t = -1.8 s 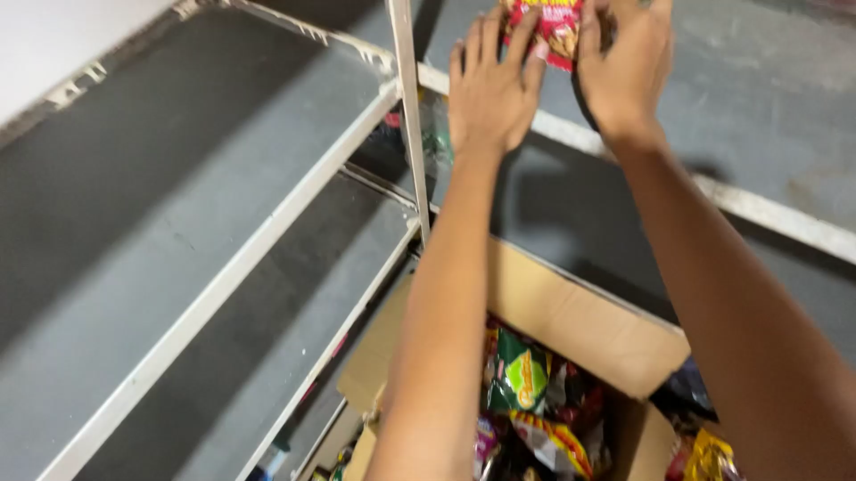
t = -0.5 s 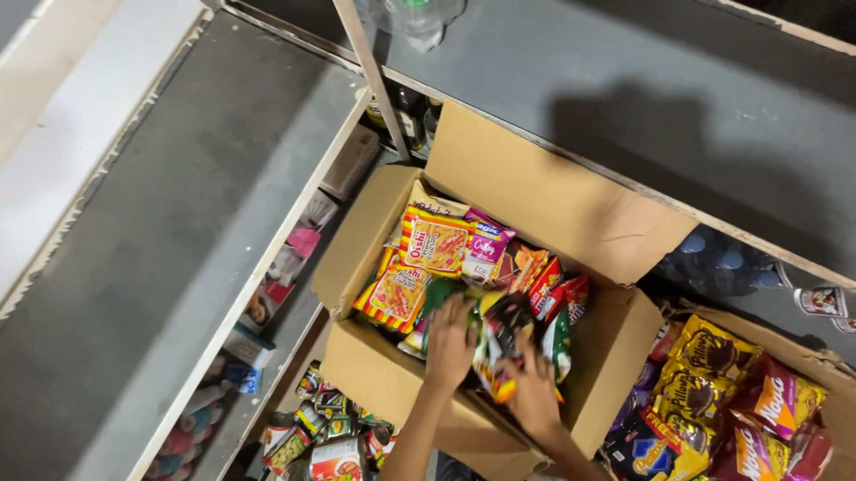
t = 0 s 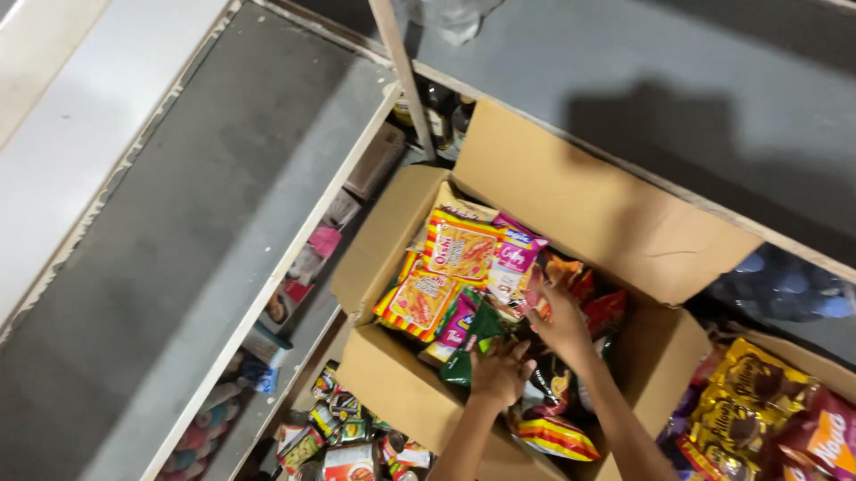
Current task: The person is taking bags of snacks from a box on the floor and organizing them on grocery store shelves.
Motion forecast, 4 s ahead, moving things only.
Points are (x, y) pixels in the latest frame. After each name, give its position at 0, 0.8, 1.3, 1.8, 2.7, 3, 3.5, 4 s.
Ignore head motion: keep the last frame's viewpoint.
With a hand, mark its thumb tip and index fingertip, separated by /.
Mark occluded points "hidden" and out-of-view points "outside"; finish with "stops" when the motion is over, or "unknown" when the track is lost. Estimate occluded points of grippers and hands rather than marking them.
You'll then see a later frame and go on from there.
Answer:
red Nagaraya nut bag: hidden hidden hidden hidden (431, 229) (431, 229) (440, 242) (451, 259)
Boy Bawang corn snack bag: hidden hidden (443, 230) (440, 217) (481, 303) (420, 321) (397, 305) (382, 308)
orange striped Oishi cracker bag: (461, 249) (473, 267) (483, 305) stops
orange striped Oishi cracker bag: (419, 302) (419, 302) (419, 302) (430, 291) (390, 289) (387, 290) hidden hidden
purple and white snack bag: (514, 261) (558, 338) (510, 306) stops
left hand: (530, 363)/(524, 345) (477, 271)/(430, 224) (547, 293)/(528, 244) (429, 304)/(399, 280) (442, 323)/(397, 277) (435, 335)/(427, 319) (400, 335)/(374, 303) (416, 330)/(401, 299)
right hand: (526, 309)/(534, 287) (570, 328)/(587, 322) (508, 261)/(510, 244) (438, 242)/(443, 219) (493, 326)/(494, 285) (471, 256)/(454, 256) (481, 245)/(479, 244) (519, 267)/(499, 249)

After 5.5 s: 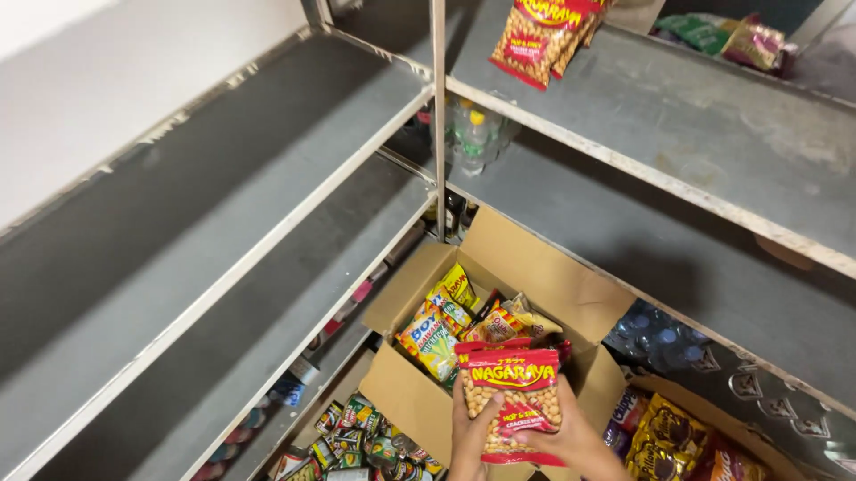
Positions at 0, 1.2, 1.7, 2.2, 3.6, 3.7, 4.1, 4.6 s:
red Nagaraya nut bag: (492, 350) (494, 144) (524, 51) (529, 43) (525, 8) (525, 8) hidden hidden
red Nagaraya nut bag: (514, 405) hidden hidden (566, 221) (523, 69) stops
left hand: (500, 394)/(470, 367) (478, 149)/(468, 140) (499, 40)/(500, 27) (500, 33)/(501, 19) (524, 63)/(531, 24) (524, 60)/(529, 19) (506, 120)/(494, 80) (445, 272)/(446, 260)

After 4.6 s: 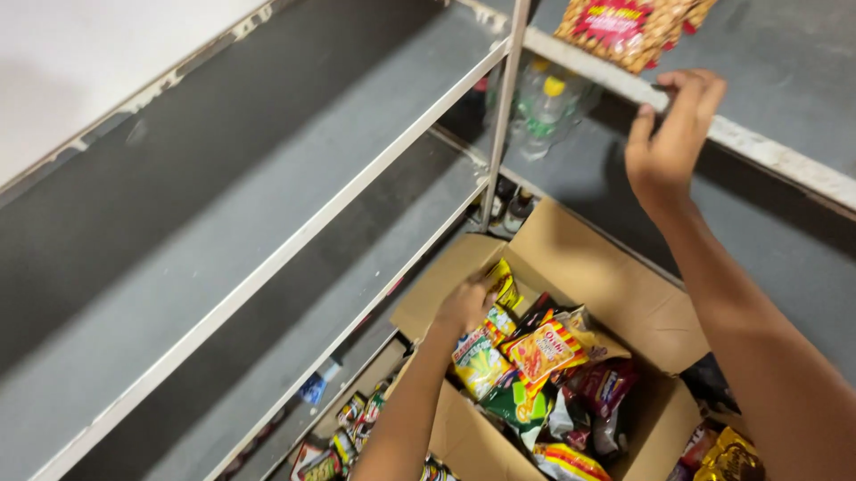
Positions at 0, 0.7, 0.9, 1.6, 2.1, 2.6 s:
yellow Nagaraya nut bag: hidden hidden hidden hidden (507, 301) (542, 368)
yellow Nagaraya nut bag: (502, 283) (502, 283) (502, 283) (488, 286) (500, 315) (525, 375)
Boy Bawang corn snack bag: (479, 361) (467, 356) (462, 353) (460, 338) (465, 350) (460, 343)
left hand: (493, 294)/(494, 277) (459, 338)/(454, 312) (461, 331)/(456, 314) (452, 322)/(449, 311) (460, 340)/(455, 325) (519, 423)/(519, 354)
right hand: (654, 119)/(663, 91) (515, 317)/(510, 309) (519, 303)/(520, 292) (503, 295)/(507, 283) (528, 324)/(525, 314) (578, 376)/(577, 361)

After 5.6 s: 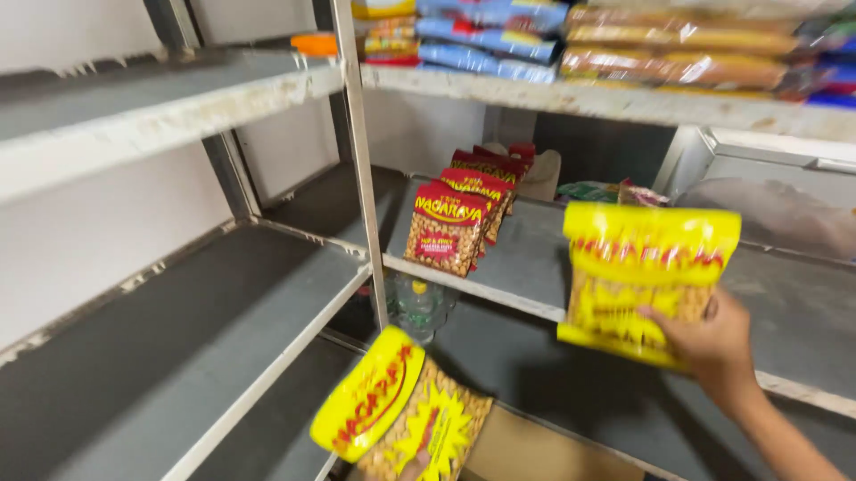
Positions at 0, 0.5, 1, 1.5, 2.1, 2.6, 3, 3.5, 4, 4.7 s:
yellow Nagaraya nut bag: (645, 285) (567, 186) (560, 158) (525, 160) (525, 160) hidden hidden hidden hidden hidden
yellow Nagaraya nut bag: hidden (441, 303) (478, 291) (529, 226) (590, 170) (575, 167) (570, 173) (569, 186) hidden hidden
right hand: (642, 307)/(661, 287) (595, 192)/(605, 180) (587, 169)/(603, 158) (619, 143)/(609, 161) (594, 186)/(593, 181) (585, 178)/(601, 173) (583, 183)/(623, 185) (599, 213)/(614, 186) (565, 418)/(562, 388) outside

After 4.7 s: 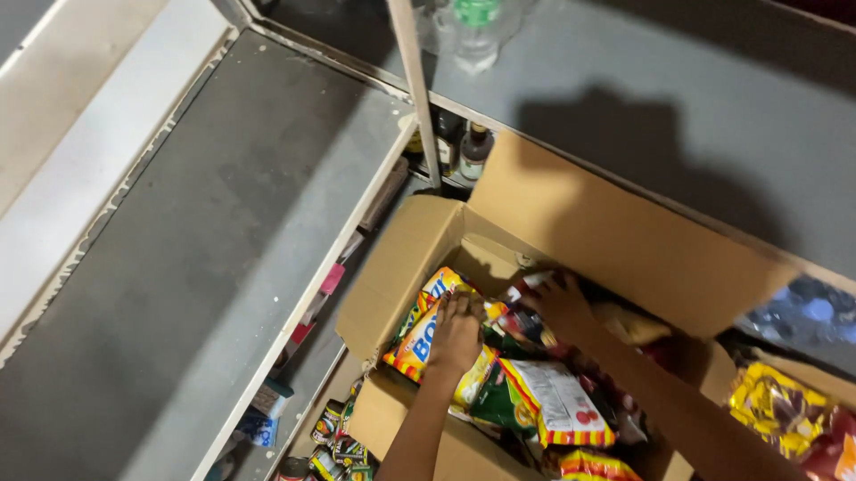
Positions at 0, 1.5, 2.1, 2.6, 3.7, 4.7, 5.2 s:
Boy Bawang corn snack bag: (439, 353) (421, 391) (413, 381) (416, 377) (473, 357) stops
orange striped Oishi cracker bag: (598, 469) hidden hidden hidden (579, 457) (554, 362) (568, 337)
green snack bag: (502, 398) (502, 398) (502, 398) (502, 398) (536, 398) (526, 380) (521, 371)
dark red and white snack bag: hidden hidden hidden hidden (635, 391) (635, 391) (588, 408)
left hand: (478, 329)/(478, 297) (490, 380)/(484, 379) (484, 372)/(477, 369) (476, 360)/(474, 349) (496, 398)/(524, 380) (475, 334)/(476, 298) (502, 424)/(504, 413)
right hand: (547, 322)/(522, 297) (503, 283)/(499, 277) (528, 316)/(531, 314) (507, 382)/(505, 357) (553, 423)/(560, 397) (532, 455)/(512, 427) (607, 367)/(593, 352)

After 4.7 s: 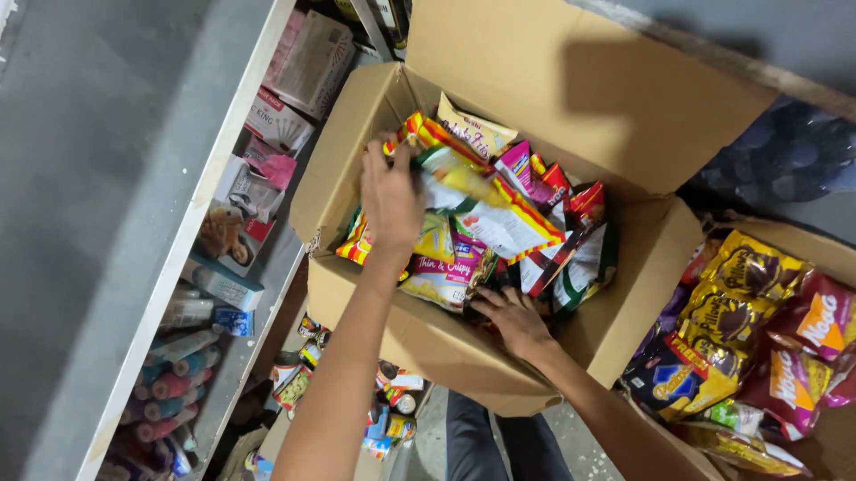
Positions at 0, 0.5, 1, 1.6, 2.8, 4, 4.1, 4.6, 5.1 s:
red Nagaraya nut bag: hidden hidden hidden hidden (498, 286) (406, 160) (408, 156) (374, 155) (376, 352)
red Nagaraya nut bag: hidden hidden (475, 269) (475, 269) (508, 338) (437, 224) (441, 223) (502, 252) (681, 408)
orange striped Oishi cracker bag: (506, 216) (521, 190) (521, 190) (521, 190) (521, 190) (521, 190) (521, 190) (521, 190) hidden
green snack bag: (479, 237) (471, 226) (450, 225) (372, 267) (372, 267) (372, 267) (372, 267) (372, 267) hidden
dark red and white snack bag: (562, 247) (537, 255) (595, 232) (595, 219) (595, 219) (595, 219) (595, 219) (595, 219) hidden
left hand: (420, 194)/(415, 153) (468, 293)/(471, 284) (454, 295)/(445, 286) (439, 278)/(435, 270) (459, 291)/(465, 298) (398, 196)/(381, 147) (408, 196)/(391, 147) (372, 168)/(359, 144) (240, 347)/(352, 299)
right hand: (499, 320)/(479, 297) (567, 223)/(554, 209) (603, 206)/(590, 186) (470, 314)/(447, 298) (542, 328)/(512, 323) (448, 206)/(467, 162) (447, 208)/(468, 173) (527, 228)/(531, 228) (747, 400)/(712, 338)

